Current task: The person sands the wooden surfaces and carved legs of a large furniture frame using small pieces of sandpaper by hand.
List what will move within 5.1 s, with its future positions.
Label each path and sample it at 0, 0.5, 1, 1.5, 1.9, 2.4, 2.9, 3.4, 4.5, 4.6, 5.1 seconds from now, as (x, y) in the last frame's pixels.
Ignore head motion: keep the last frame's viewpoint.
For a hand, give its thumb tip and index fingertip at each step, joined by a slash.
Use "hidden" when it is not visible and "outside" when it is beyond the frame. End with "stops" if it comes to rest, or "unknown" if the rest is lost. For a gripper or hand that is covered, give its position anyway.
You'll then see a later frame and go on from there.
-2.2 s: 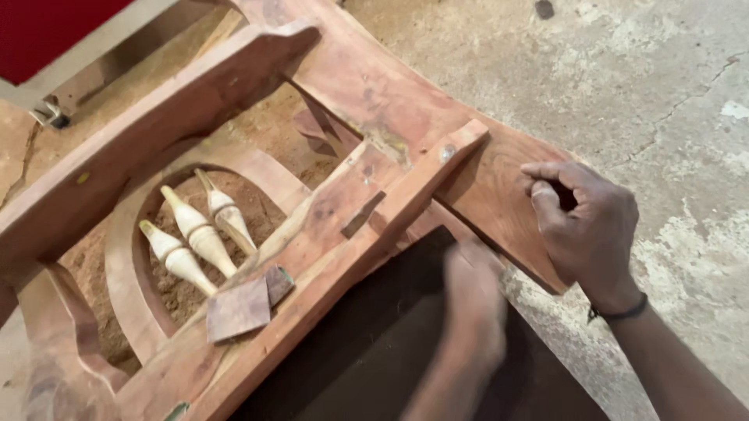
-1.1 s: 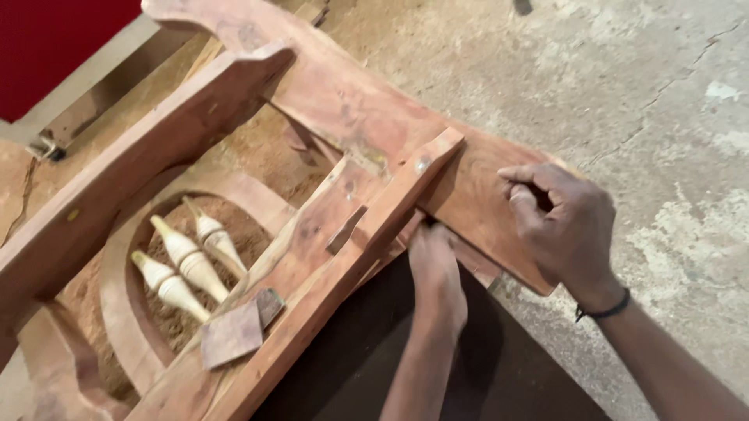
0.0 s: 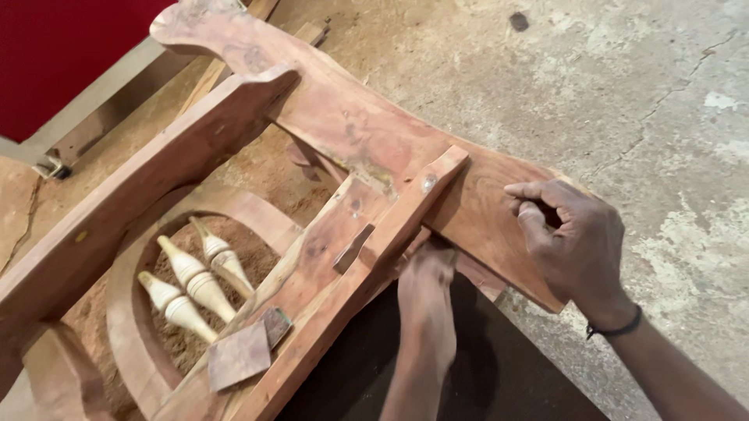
small folded brown sandpaper: (442, 253) (441, 252) (444, 253) (429, 243) (439, 236) (432, 235) (439, 244) (435, 243) (457, 258) (453, 247) (462, 269)
left hand: (443, 268)/(437, 267) (438, 274)/(440, 263) (447, 269)/(440, 269) (438, 252)/(434, 250) (445, 239)/(456, 243) (450, 245)/(450, 247) (432, 264)/(438, 253) (438, 257)/(437, 264) (457, 267)/(463, 267) (467, 259)/(463, 268) (465, 293)/(477, 273)
right hand: (527, 204)/(514, 191) (536, 199)/(520, 185) (535, 202)/(519, 189) (531, 204)/(515, 193) (532, 200)/(517, 187) (543, 201)/(525, 186) (536, 205)/(517, 190) (542, 206)/(519, 191) stops

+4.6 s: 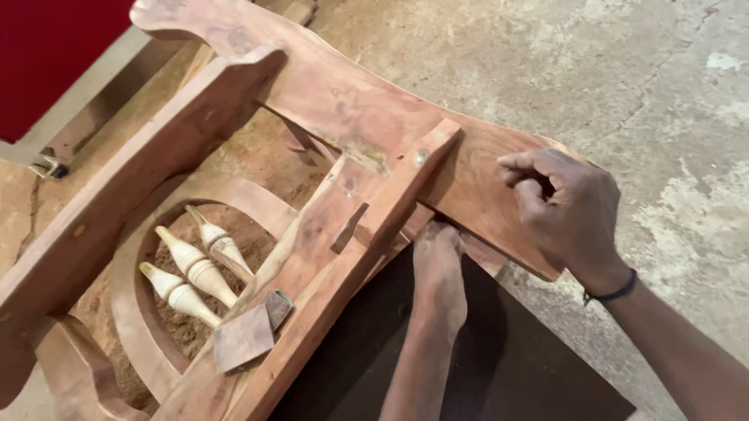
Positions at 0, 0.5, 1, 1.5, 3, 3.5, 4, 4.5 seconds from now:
small folded brown sandpaper: (440, 226) (450, 247) (465, 244) (475, 248) (515, 285) (522, 286) (525, 286) (527, 279)
left hand: (455, 237)/(452, 245) (454, 271)/(465, 250) (474, 262)/(476, 255) (490, 261)/(496, 246) (533, 329)/(523, 255) (554, 314)/(551, 263) (558, 314)/(556, 264) (553, 323)/(543, 258)

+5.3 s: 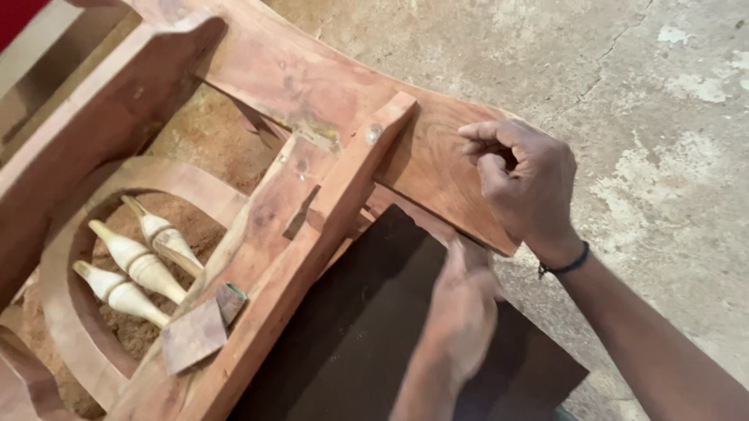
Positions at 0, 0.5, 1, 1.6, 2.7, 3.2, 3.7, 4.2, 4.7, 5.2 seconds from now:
small folded brown sandpaper: (473, 253) (463, 247) (476, 259) (486, 252) (515, 90) (501, 95) (506, 102) (506, 95) (492, 108) (526, 175)
left hand: (497, 289)/(486, 219) (484, 266)/(470, 223) (503, 274)/(497, 235) (493, 290)/(504, 262) (560, 230)/(469, 190) (498, 206)/(479, 183) (441, 229)/(414, 188) (458, 181)/(418, 137) (474, 208)/(457, 147) (460, 207)/(488, 166)
right hand: (497, 152)/(471, 134) (499, 157)/(471, 139) (495, 160)/(467, 141) (491, 136)/(464, 124) (528, 93)/(543, 98) (523, 102)/(534, 108) (526, 113)/(506, 84) (507, 100)/(502, 76) (489, 115)/(485, 91) (521, 188)/(522, 172)

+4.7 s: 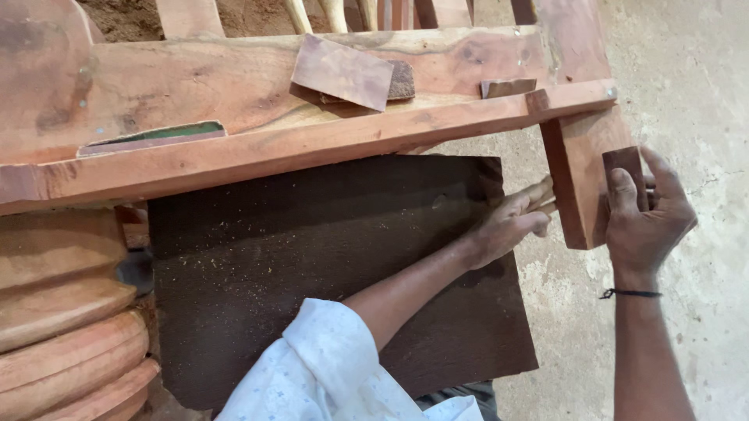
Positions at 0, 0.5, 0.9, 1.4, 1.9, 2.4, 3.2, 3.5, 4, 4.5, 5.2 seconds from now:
small folded brown sandpaper: (626, 174) (589, 231) (562, 158) (547, 149) (553, 170) (540, 161) (559, 237) (545, 200) (550, 199) (549, 204) (552, 236)
left hand: (548, 220)/(556, 172) (534, 210)/(558, 204) (518, 188)/(542, 177) (498, 180)/(529, 174) (512, 196)/(544, 197) (502, 184)/(534, 187) (498, 184)/(533, 194) (497, 186)/(532, 195) (498, 185)/(533, 194) (500, 188)/(531, 199) (490, 180)/(528, 197)
right hand: (620, 176)/(637, 161) (575, 235)/(589, 227) (562, 166)/(568, 175) (539, 155)/(553, 160) (548, 176)/(564, 177) (532, 169)/(553, 192) (543, 228)/(561, 252) (537, 201)/(553, 222) (542, 200)/(561, 227) (544, 210)/(561, 232) (537, 229)/(554, 244)

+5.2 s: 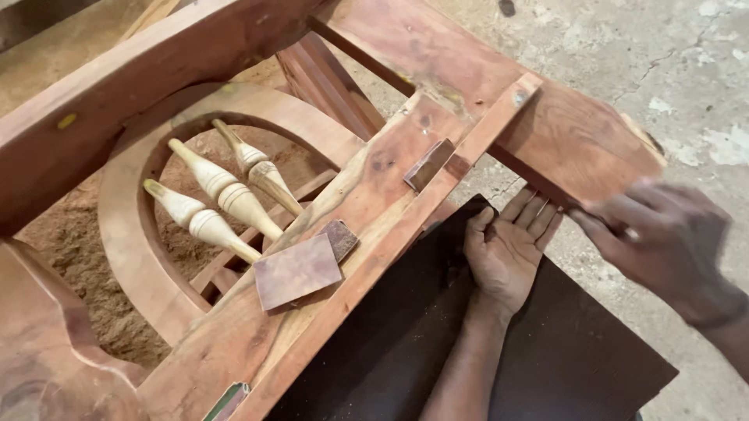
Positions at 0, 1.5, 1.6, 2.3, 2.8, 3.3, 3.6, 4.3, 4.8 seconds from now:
small folded brown sandpaper: (585, 213) (591, 214) (569, 196) (524, 159) (528, 166) (634, 186) (648, 201) (584, 175) (593, 185)
left hand: (485, 207)/(536, 185) (472, 209)/(516, 180) (474, 208)/(519, 181) (482, 210)/(527, 185) (482, 208)/(526, 183) (502, 195)/(550, 174) (505, 192)/(555, 168) (511, 198)/(564, 172) (504, 198)/(555, 175)
right hand: (566, 216)/(594, 219) (583, 213)/(608, 225) (554, 193)/(585, 210) (519, 163)/(544, 174) (526, 171)/(554, 175) (641, 186)/(629, 172) (627, 208)/(634, 189) (579, 178)/(587, 167) (581, 188)/(591, 184)

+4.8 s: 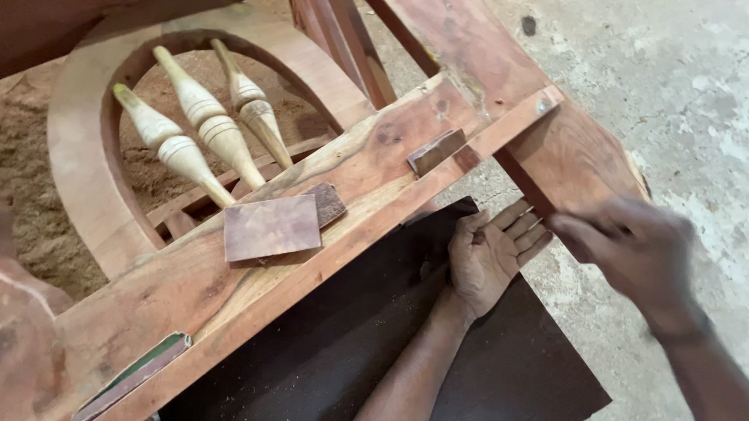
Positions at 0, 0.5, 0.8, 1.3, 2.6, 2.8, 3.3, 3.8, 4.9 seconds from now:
small folded brown sandpaper: (566, 219) (598, 247) (525, 169) (511, 160) (530, 181) (592, 252) (570, 237) (538, 197) (558, 224)
left hand: (482, 211)/(534, 201) (480, 211)/(529, 191) (479, 213)/(525, 194) (475, 212)/(518, 194) (476, 219)/(515, 197) (474, 220)/(520, 198) (480, 221)/(520, 199) (476, 217)/(515, 196) (478, 222)/(513, 200)
right hand: (555, 219)/(565, 217) (571, 242)/(583, 234) (517, 177)/(519, 174) (510, 167)/(515, 161) (522, 194)/(531, 188) (567, 260)/(576, 249) (558, 244)/(574, 249) (527, 205)/(543, 210) (542, 230)/(563, 235)

